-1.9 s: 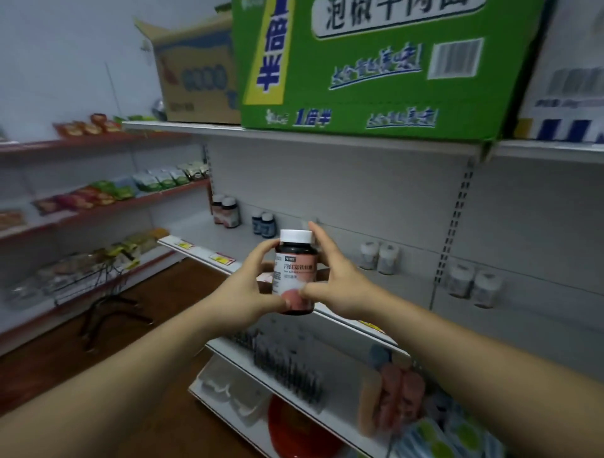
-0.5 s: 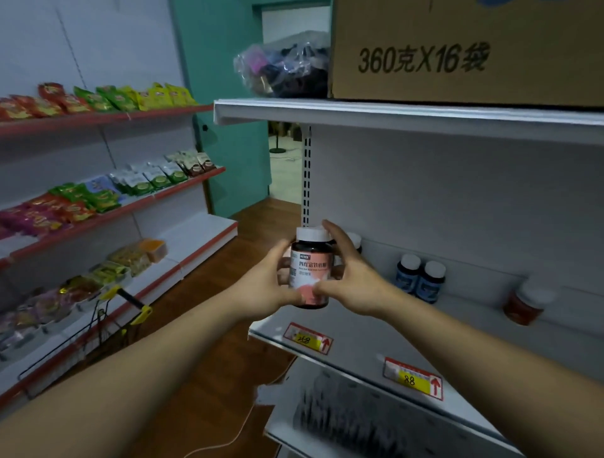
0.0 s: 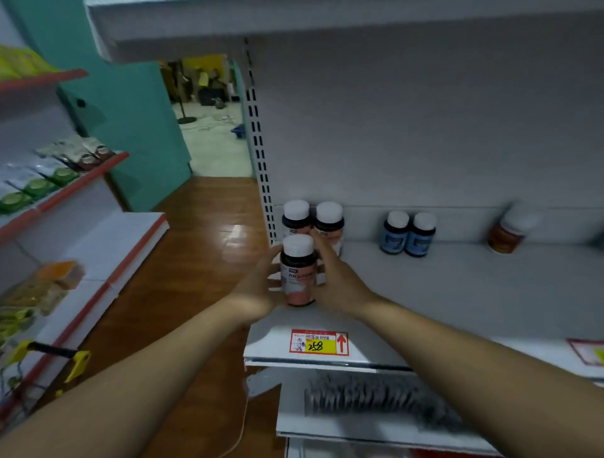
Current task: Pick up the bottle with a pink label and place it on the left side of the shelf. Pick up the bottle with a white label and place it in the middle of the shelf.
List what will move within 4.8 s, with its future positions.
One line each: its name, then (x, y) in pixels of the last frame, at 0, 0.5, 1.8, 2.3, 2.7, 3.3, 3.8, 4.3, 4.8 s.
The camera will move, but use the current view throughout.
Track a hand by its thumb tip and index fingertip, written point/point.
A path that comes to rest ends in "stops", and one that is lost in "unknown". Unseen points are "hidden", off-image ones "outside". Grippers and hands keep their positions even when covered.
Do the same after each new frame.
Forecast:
dark bottle with pink label: (298, 271) (298, 268) (296, 250) stops
left hand: (294, 295)/(288, 246) (292, 281)/(287, 251) (555, 303)/(546, 221) unknown
right hand: (295, 284)/(307, 224) (297, 278)/(301, 238) outside unknown

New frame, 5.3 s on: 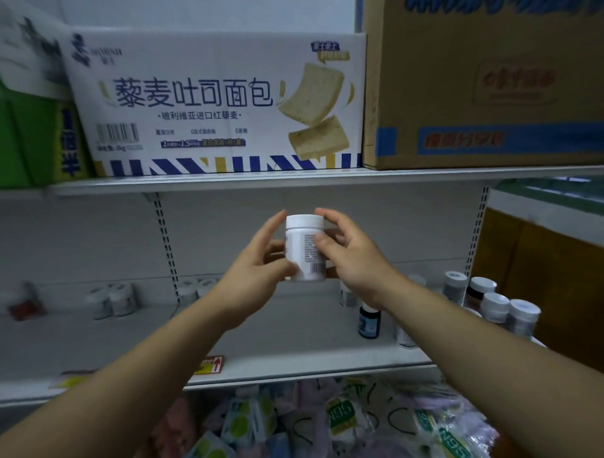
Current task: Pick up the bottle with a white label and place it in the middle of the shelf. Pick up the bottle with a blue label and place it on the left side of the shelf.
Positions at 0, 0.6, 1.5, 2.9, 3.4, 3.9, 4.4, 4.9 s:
white bottle with white label: (306, 247) (296, 221) (309, 190) (14, 352) (71, 332) (78, 319) stops
left hand: (296, 264)/(290, 210) (290, 249)/(278, 178) (295, 230)/(291, 151) outside (61, 335)/(61, 319) (71, 325)/(73, 311) (54, 295)/(64, 271) (151, 310)/(176, 280)
right hand: (314, 232)/(310, 206) (312, 203)/(306, 170) (330, 173)/(322, 139) (21, 348)/(34, 315) (68, 332)/(78, 312) (75, 323)/(90, 303) (96, 299)/(116, 280) (192, 339)/(223, 303)

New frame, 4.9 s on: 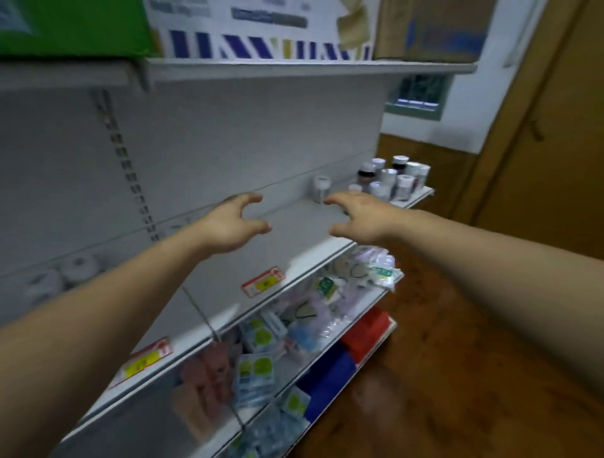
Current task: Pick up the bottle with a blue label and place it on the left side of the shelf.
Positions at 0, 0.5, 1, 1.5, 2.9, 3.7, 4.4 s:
dark bottle with blue label: (355, 190) (355, 190) (355, 190) (356, 201) (513, 89) (363, 205) outside
left hand: (272, 221)/(263, 192) (401, 206)/(384, 185) (362, 204)/(345, 183) (357, 206)/(353, 190) (512, 119)/(495, 66) (378, 230)/(342, 186) outside
right hand: (327, 228)/(323, 196) (470, 206)/(466, 180) (381, 196)/(378, 182) (360, 197)/(349, 186) (492, 81)/(514, 40) (345, 194)/(342, 159) outside

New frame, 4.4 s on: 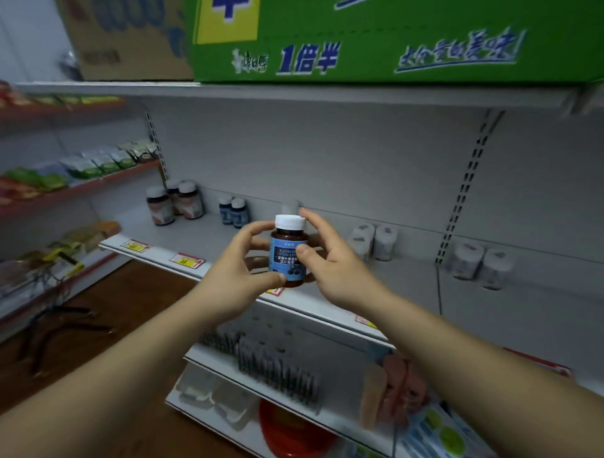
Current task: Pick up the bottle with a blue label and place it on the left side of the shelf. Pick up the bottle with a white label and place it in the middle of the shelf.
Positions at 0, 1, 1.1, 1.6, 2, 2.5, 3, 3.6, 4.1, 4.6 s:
dark bottle with blue label: (288, 250) (202, 225) (204, 226) (214, 219) stops
left hand: (286, 273)/(281, 222) (191, 228)/(196, 216) (192, 227)/(199, 218) (200, 228)/(210, 208) (180, 201)/(195, 182) (227, 245)/(275, 204) unknown
right hand: (296, 243)/(295, 205) (201, 223)/(207, 206) (203, 224)/(212, 207) (213, 219)/(219, 209) (210, 215)/(232, 209) (267, 290)/(326, 257) unknown

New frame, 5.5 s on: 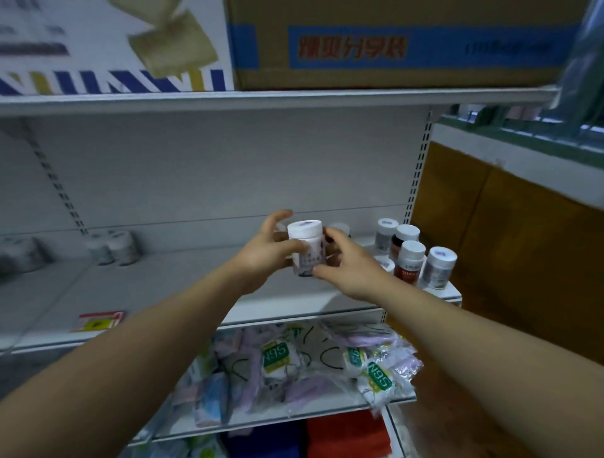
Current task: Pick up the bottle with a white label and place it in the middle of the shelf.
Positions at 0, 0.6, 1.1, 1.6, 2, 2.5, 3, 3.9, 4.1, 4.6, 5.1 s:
white bottle with white label: (307, 247) (202, 182) (145, 157) (128, 238) outside outside outside (3, 269) stops
left hand: (304, 246)/(297, 214) (173, 209)/(154, 123) (72, 207)/(65, 68) (118, 270)/(75, 194) outside outside outside outside outside/(11, 242) (147, 299)/(175, 253) (246, 263)/(248, 236)
right hand: (310, 267)/(314, 225) (199, 206)/(204, 109) (136, 201)/(120, 42) (115, 263)/(111, 184) outside outside outside outside/(19, 242) (4, 290)/(42, 252) (183, 352)/(231, 303) (271, 282)/(294, 256)

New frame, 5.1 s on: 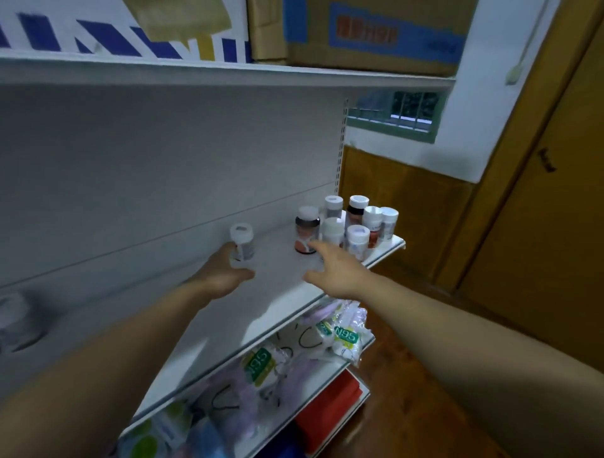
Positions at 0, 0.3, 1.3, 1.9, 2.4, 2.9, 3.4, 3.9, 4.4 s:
white bottle with white label: (243, 241) (241, 241) (228, 223) (262, 200) (399, 185) (310, 246) hidden outside outside
left hand: (256, 266)/(237, 239) (247, 253)/(229, 230) (237, 224)/(223, 196) (304, 254)/(265, 152) (565, 259)/(478, 112) (466, 384)/(390, 174) unknown
right hand: (303, 272)/(307, 241) (265, 244)/(269, 221) (244, 204)/(235, 186) (308, 178)/(300, 118) (495, 163)/(539, 67) (425, 223)/(445, 89) unknown

